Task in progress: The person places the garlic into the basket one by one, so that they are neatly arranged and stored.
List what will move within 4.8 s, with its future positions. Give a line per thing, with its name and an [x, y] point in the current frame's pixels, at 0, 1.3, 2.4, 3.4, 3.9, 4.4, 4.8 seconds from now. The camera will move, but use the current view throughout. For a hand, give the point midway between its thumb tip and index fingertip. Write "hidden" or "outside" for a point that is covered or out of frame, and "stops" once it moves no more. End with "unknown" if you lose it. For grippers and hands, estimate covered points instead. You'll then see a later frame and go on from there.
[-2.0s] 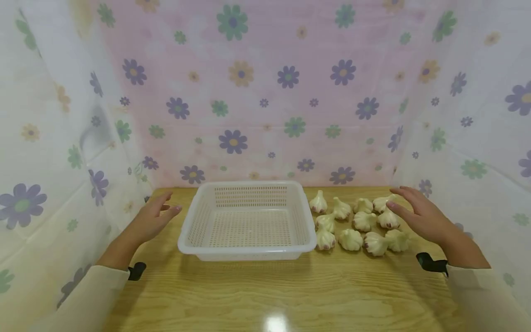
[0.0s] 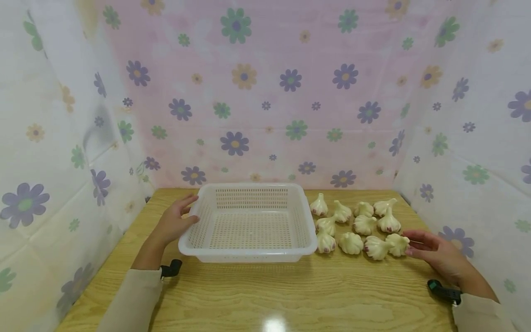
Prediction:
garlic bulb: [397, 245] [398, 244] [385, 210] [305, 189] [283, 188] [266, 190] [253, 193]
right hand: [412, 241] [408, 241] [401, 212] [316, 190] [292, 188] [275, 190] [261, 193]

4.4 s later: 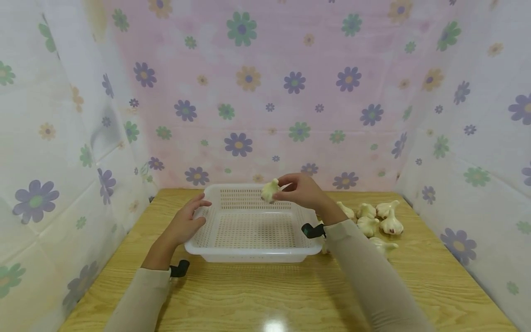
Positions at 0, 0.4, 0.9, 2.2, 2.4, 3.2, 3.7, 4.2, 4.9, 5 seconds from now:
garlic bulb: [270, 191] [257, 194] [244, 200] [224, 208] [224, 209] [225, 217] [225, 213] [225, 215] stops
right hand: [278, 191] [265, 193] [252, 200] [232, 209] [233, 210] [235, 217] stops

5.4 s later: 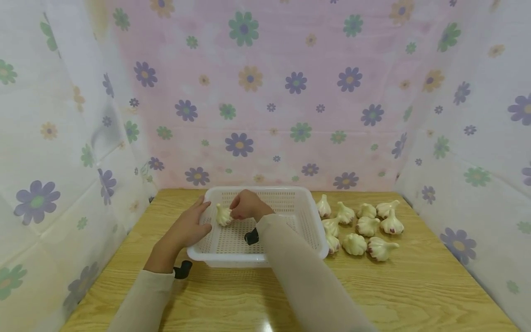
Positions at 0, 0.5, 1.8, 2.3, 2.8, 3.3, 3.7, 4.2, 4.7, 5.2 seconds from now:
right hand: [236, 215] [237, 212] [325, 194] [379, 191] [413, 206] [407, 233] [397, 243] stops

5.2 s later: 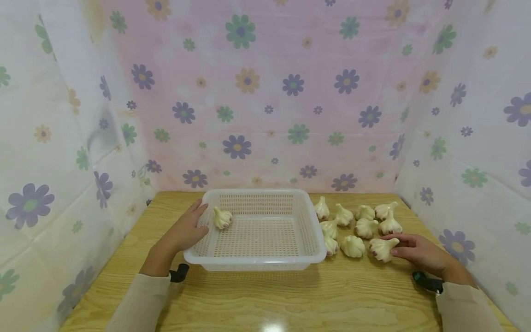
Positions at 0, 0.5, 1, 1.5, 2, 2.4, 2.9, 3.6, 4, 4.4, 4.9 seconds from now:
garlic bulb: [382, 249] [387, 248] [388, 240] [383, 232] [368, 215] [348, 201] [321, 189] [288, 186] [271, 186] [259, 193] [245, 200]
right hand: [394, 245] [398, 243] [400, 238] [399, 234] [385, 213] [361, 199] [331, 188] [297, 185] [280, 186] [266, 193] [253, 200]

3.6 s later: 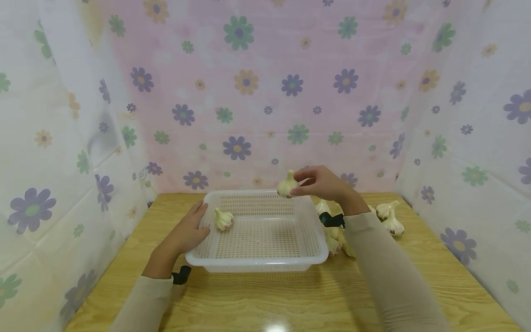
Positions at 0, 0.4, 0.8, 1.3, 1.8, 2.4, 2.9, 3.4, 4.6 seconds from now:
garlic bulb: [288, 186] [271, 187] [260, 194] [246, 201] [244, 208] [243, 214] stops
right hand: [297, 185] [280, 187] [266, 193] [254, 201] [251, 208] [251, 215] stops

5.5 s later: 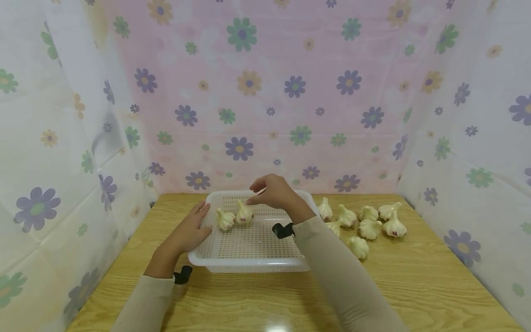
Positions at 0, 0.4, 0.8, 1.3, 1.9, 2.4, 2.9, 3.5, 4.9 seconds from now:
right hand: [252, 197] [271, 197] [301, 198] [342, 213] [358, 236] [359, 240] stops

